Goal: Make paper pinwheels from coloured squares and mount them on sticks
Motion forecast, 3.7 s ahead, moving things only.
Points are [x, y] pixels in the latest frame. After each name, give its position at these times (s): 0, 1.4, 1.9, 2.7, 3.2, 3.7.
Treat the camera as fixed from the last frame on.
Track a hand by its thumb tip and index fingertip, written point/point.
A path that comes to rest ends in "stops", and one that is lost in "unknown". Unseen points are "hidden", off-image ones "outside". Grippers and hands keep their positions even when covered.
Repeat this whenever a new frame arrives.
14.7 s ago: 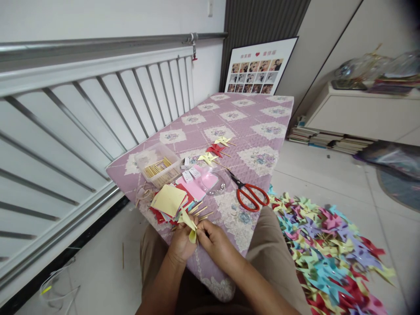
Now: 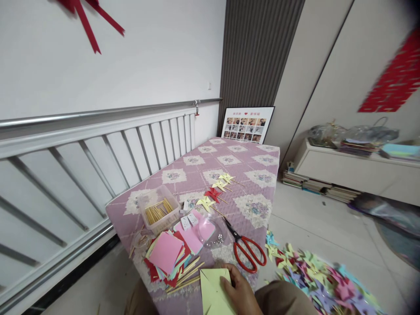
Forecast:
yellow paper square: [216, 292] [219, 293] [219, 293] [222, 287] [212, 288] [208, 284]
right hand: [221, 278]/[220, 272] [221, 276]/[222, 270] [221, 276]/[222, 271] [227, 271]/[228, 267] [241, 253]/[241, 249] [242, 258]/[241, 257]

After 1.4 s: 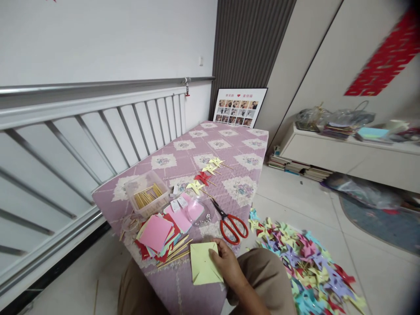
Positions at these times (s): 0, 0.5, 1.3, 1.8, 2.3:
yellow paper square: [205, 262] [205, 263] [209, 257] [199, 259] [196, 256]
right hand: [208, 249]/[209, 244] [208, 249]/[209, 244] [213, 244]/[214, 241] [227, 229]/[227, 224] [228, 232]/[226, 231]

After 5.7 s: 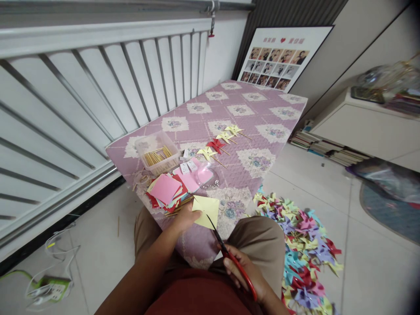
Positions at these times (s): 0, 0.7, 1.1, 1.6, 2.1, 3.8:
yellow paper square: [205, 211] [206, 211] [206, 211] [208, 224] [209, 230] [199, 209]
red-handled scissors: [228, 255] [229, 256] [239, 266] [244, 222] [221, 220] [232, 227]
left hand: [201, 214]/[204, 205] [202, 214]/[205, 205] [202, 213]/[205, 205] [203, 222]/[206, 215] [205, 226]/[210, 219] [198, 210]/[198, 208]
right hand: [224, 257]/[216, 249] [223, 259]/[217, 250] [243, 276]/[227, 260] [236, 224]/[238, 212] [215, 223]/[213, 213] [224, 224]/[222, 215]

